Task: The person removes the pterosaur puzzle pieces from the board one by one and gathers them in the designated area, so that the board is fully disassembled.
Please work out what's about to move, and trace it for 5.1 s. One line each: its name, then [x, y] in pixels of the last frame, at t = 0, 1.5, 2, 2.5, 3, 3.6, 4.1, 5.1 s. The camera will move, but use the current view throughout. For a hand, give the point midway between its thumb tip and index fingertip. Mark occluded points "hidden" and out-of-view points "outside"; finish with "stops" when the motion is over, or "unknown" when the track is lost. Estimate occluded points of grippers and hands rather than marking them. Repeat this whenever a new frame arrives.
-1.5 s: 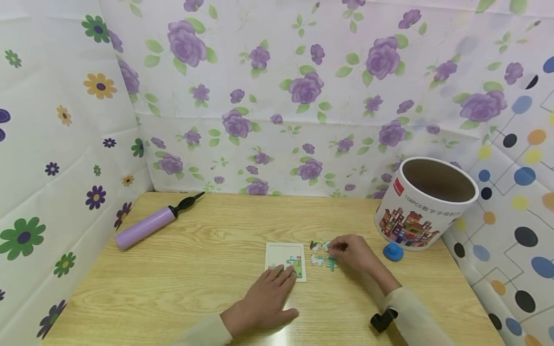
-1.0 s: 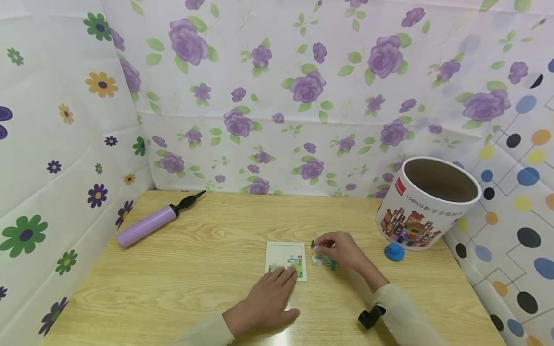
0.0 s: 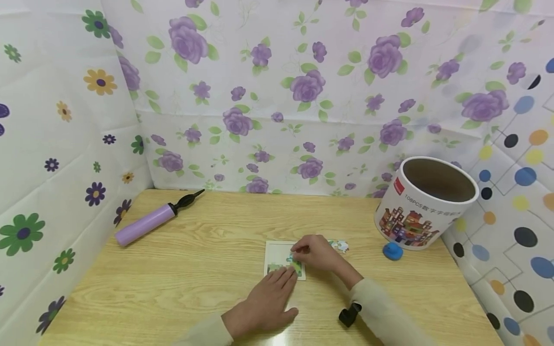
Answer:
teal and white puzzle piece: [294, 259] [294, 259] [296, 254] [318, 250] [341, 255] [344, 260] [344, 261] hidden
right hand: [289, 251] [288, 252] [294, 246] [317, 243] [336, 246] [339, 253] [339, 253] [312, 244]

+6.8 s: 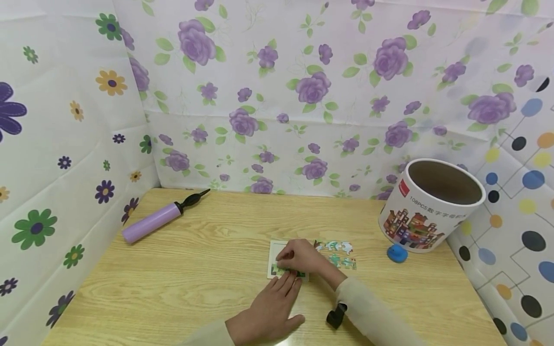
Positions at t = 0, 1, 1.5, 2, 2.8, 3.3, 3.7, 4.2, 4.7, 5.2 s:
light green puzzle corner piece with dark patch: [276, 269] [280, 263] [302, 259] [319, 266] [322, 277] stops
right hand: [274, 260] [278, 253] [301, 249] [316, 257] [317, 266] [315, 267] [314, 263] [301, 257] [288, 254] [280, 259]

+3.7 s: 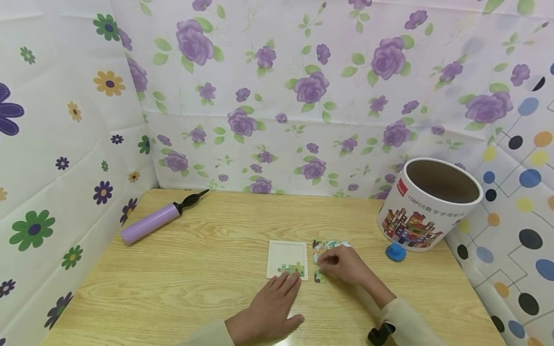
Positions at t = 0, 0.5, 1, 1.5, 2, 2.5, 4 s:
green puzzle edge piece: [287, 269] [287, 269] [287, 269] [287, 269] [286, 270] [287, 267] [333, 271]
right hand: [313, 262] [300, 256] [287, 254] [279, 258] [280, 264] [281, 257] [327, 261]

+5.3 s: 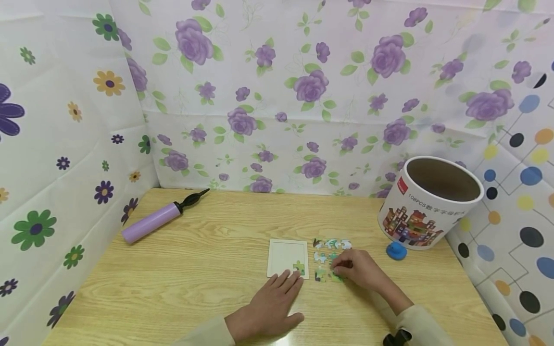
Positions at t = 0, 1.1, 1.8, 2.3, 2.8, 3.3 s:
green leafy puzzle corner piece: [299, 268] [299, 268] [299, 267] [311, 262] [337, 265] [353, 274]
right hand: [327, 265] [295, 258] [296, 259] [309, 250] [332, 253] [348, 260]

